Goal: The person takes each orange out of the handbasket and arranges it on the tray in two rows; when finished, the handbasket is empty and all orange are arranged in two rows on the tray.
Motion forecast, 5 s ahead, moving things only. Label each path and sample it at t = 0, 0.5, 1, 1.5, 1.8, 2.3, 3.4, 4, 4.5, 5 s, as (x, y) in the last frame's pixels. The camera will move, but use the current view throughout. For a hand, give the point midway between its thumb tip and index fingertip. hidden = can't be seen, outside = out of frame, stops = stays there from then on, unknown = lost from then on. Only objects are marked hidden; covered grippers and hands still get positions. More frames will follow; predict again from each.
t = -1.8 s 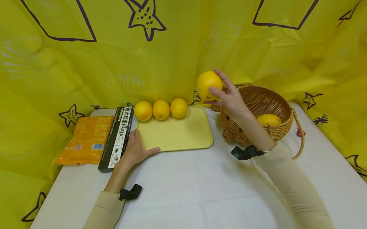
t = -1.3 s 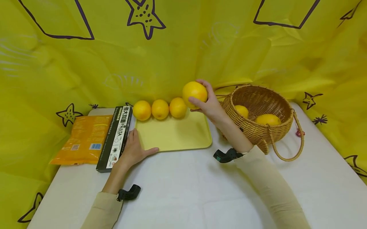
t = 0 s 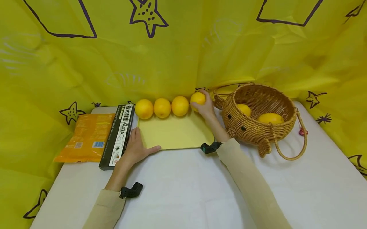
right hand: (199, 96) (198, 97) (198, 99) (197, 100) (199, 98) (199, 94) (182, 87) (228, 72) (250, 91) (244, 99)

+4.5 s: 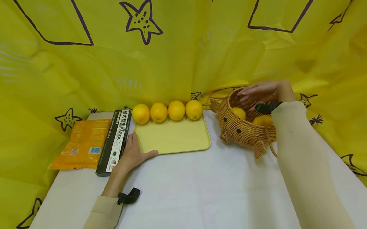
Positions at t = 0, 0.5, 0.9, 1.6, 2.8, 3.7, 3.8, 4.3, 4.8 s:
orange: (239, 114) (239, 114) (239, 114) (239, 114) (238, 114) (238, 110) (238, 109) (242, 103) (252, 83)
right hand: (244, 94) (238, 102) (235, 106) (235, 108) (235, 108) (234, 102) (233, 102) (241, 91) (257, 69)

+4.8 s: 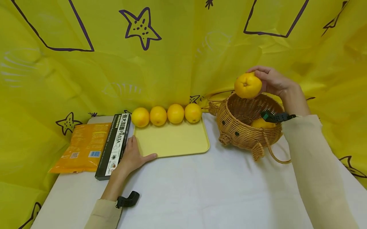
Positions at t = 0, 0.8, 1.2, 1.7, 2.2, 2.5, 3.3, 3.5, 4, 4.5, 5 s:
orange: (248, 86) (226, 111) (214, 122) (204, 127) (192, 124) (189, 124) (155, 122) (145, 128) (142, 135) (143, 135) (139, 133)
right hand: (253, 73) (235, 99) (223, 111) (210, 117) (203, 114) (195, 116) (154, 120) (145, 127) (141, 133) (143, 134) (140, 132)

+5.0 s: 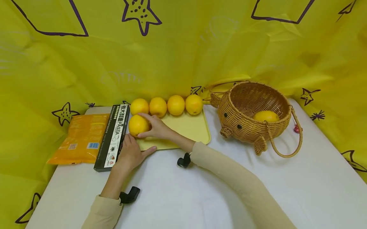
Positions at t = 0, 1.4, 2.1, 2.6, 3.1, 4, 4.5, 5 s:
orange: (266, 118) (266, 118) (266, 118) (266, 118) (266, 118) (256, 114) (256, 114) (254, 103)
right hand: (140, 125) (219, 132) (251, 77) (253, 94) unknown

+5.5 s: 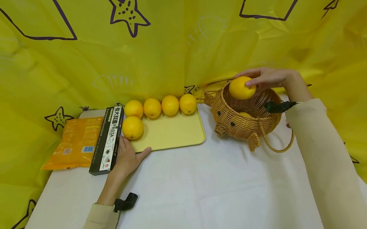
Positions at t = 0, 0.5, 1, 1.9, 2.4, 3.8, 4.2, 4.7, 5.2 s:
orange: hidden (233, 80) (198, 104) (156, 122) (152, 125) stops

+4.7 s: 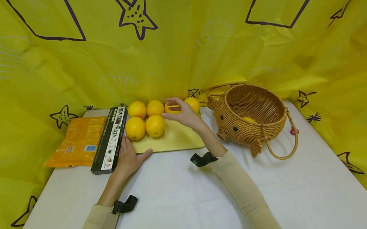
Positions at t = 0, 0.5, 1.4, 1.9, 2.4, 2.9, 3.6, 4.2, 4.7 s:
orange: (249, 120) (249, 120) (249, 120) (249, 120) (249, 120) (249, 120) hidden hidden (240, 116)
right hand: (167, 107) (197, 84) (244, 98) (241, 105) (239, 113) (238, 116) (239, 124) (237, 121) (235, 111)

